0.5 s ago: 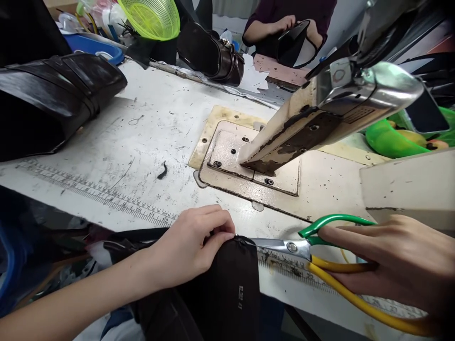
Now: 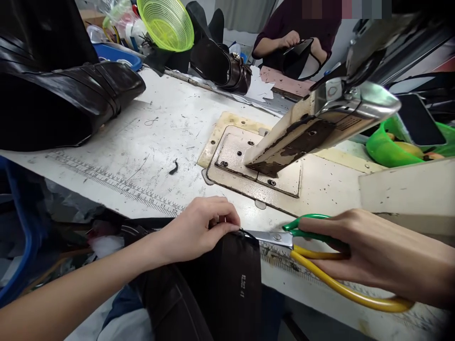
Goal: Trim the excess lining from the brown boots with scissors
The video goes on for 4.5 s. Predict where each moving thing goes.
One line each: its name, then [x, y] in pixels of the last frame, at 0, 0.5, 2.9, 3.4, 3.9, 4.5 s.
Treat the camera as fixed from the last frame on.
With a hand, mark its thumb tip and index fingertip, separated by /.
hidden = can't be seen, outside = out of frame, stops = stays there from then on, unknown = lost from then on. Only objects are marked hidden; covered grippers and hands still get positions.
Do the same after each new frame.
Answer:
scissors with green and yellow handles: [291, 242] [268, 236] hidden hidden [298, 326] [272, 290]
brown leather boot upper: [206, 289] [200, 305] hidden hidden hidden hidden
brown leather boot upper: [60, 102] [60, 102] hidden [135, 165] [211, 210] [217, 189]
left hand: [234, 224]/[238, 232] [241, 217]/[237, 221] unknown
right hand: [299, 250]/[306, 248] [281, 250]/[300, 248] unknown

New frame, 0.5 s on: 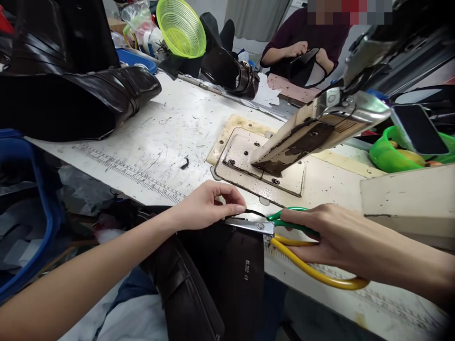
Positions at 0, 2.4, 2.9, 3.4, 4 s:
scissors with green and yellow handles: [272, 229] hidden hidden [297, 306] [274, 277]
brown leather boot upper: [75, 102] hidden [155, 157] [224, 200] [226, 185]

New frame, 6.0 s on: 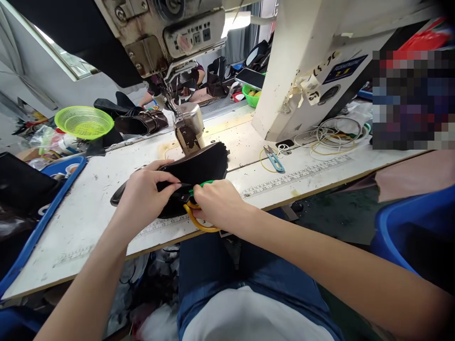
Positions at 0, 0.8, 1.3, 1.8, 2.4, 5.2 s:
scissors with green and yellow handles: [193, 202] [205, 194] [201, 191] [205, 200] [201, 202] [257, 215]
brown leather boot upper: [181, 180] [171, 182] [172, 182] [170, 183] [173, 181] hidden
left hand: [178, 182]/[181, 183] [165, 204]/[172, 197] [165, 202]/[167, 208] [166, 204]/[172, 199] [166, 203]/[168, 206] unknown
right hand: [196, 207]/[204, 201] [218, 195]/[220, 188] [212, 192]/[213, 184] [219, 199]/[222, 196] [213, 202]/[217, 198] [268, 222]/[278, 215]

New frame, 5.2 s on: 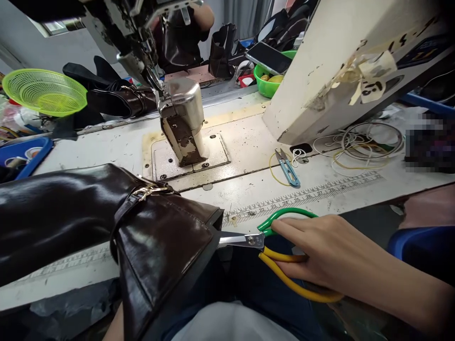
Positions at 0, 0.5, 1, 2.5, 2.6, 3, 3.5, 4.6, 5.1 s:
scissors with green and yellow handles: [262, 242] [258, 245] [236, 246] [203, 241] [203, 239] [206, 238] [211, 230] [215, 231] [226, 149]
brown leather boot upper: hidden hidden hidden hidden [89, 219] [152, 172] [146, 171] [147, 180] [146, 177]
right hand: [274, 252]/[290, 249] [267, 245]/[278, 247] [254, 258]/[260, 253] [210, 242]/[221, 236] [210, 242]/[221, 237] [214, 246]/[230, 253] [217, 247]/[231, 249] [220, 245]/[230, 247] [244, 176]/[238, 159]

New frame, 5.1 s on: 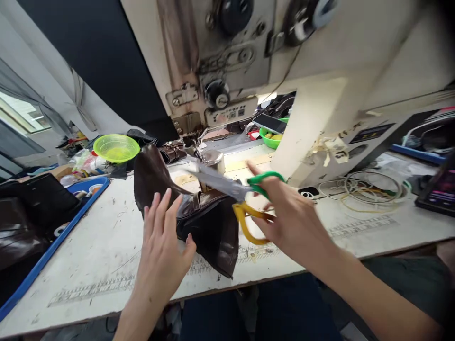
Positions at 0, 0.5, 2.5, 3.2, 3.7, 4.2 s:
scissors with green and yellow handles: [244, 194] [219, 227] [271, 240] [259, 239] [253, 242] [234, 252]
brown leather boot upper: [188, 210] [195, 331] [216, 299] [216, 322] [217, 328] [214, 333]
right hand: [257, 214]/[252, 201] [217, 253]/[226, 244] [275, 238]/[283, 232] [267, 243]/[276, 239] [263, 244]/[269, 238] [248, 254]/[252, 245]

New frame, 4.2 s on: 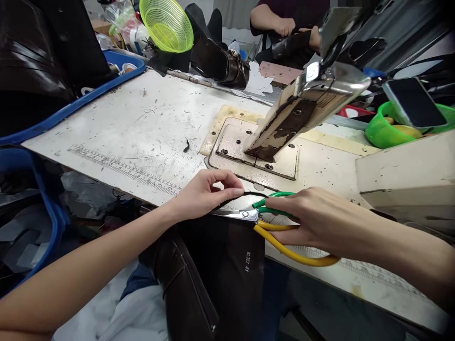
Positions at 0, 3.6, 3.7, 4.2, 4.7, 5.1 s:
scissors with green and yellow handles: [256, 217] [307, 195] [314, 199] outside [254, 262] [288, 272]
brown leather boot upper: [28, 71] [219, 186] [216, 186] [263, 199] [263, 215] [287, 201]
left hand: [247, 190]/[242, 193] [197, 207]/[194, 211] [194, 215]/[159, 231] [270, 183]/[289, 150] [236, 227]/[255, 190] [284, 226]/[338, 218]
right hand: [272, 228]/[286, 226] [296, 211]/[293, 201] [303, 221]/[301, 212] outside [257, 288]/[259, 290] [295, 297]/[298, 299]

